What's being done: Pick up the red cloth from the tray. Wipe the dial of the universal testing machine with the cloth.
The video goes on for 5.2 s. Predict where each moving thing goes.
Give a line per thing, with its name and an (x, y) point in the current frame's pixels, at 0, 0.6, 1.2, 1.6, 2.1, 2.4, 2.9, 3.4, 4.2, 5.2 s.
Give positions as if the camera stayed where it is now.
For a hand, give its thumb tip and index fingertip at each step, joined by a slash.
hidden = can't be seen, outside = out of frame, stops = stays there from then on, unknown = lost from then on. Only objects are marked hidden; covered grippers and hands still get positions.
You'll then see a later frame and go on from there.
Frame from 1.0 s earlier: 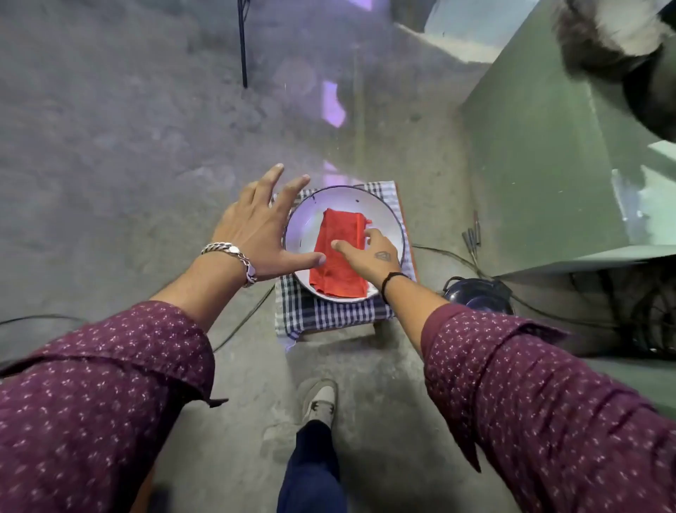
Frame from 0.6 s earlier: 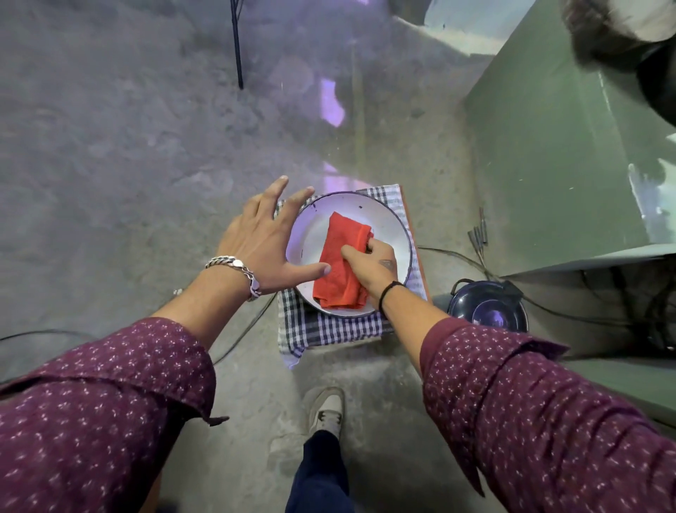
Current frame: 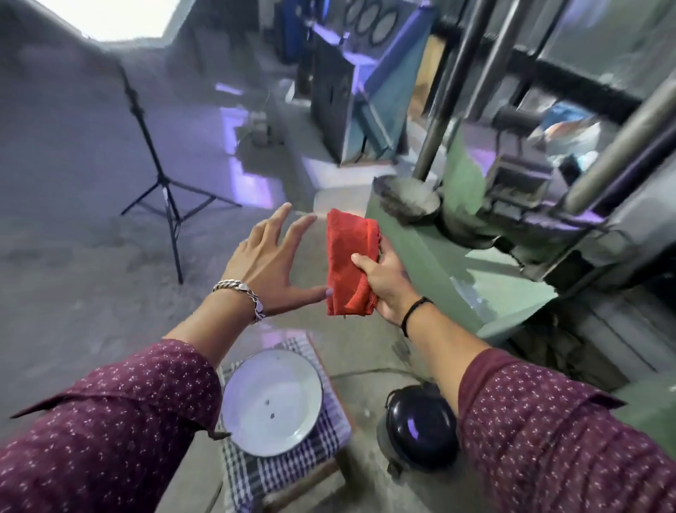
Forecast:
red cloth: (352, 262) outside hidden hidden hidden hidden hidden hidden hidden hidden
left hand: (339, 294)/(316, 214) outside unknown
right hand: (352, 262)/(355, 239) outside unknown

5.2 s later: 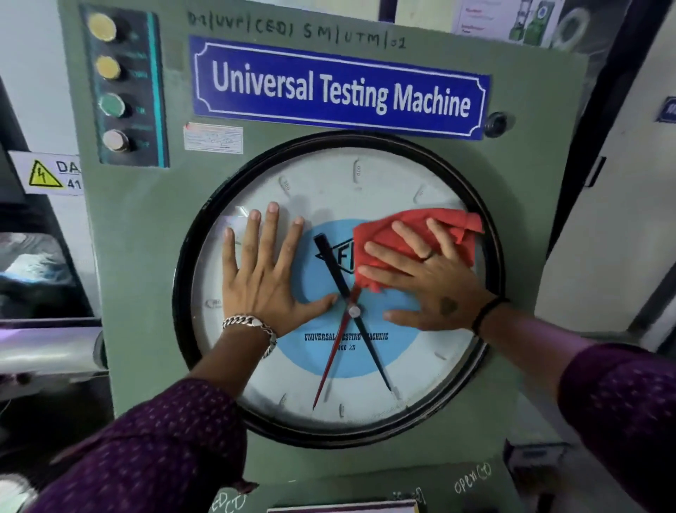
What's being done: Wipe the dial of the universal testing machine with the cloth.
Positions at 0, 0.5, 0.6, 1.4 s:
red cloth: (414, 246) (415, 242) (418, 217) (267, 317)
left hand: (335, 295)/(292, 216) (328, 310)/(293, 221) (325, 314)/(294, 220) outside/(131, 304)
right hand: (382, 309)/(364, 260) (389, 278)/(362, 246) (396, 254)/(361, 221) (330, 344)/(263, 333)

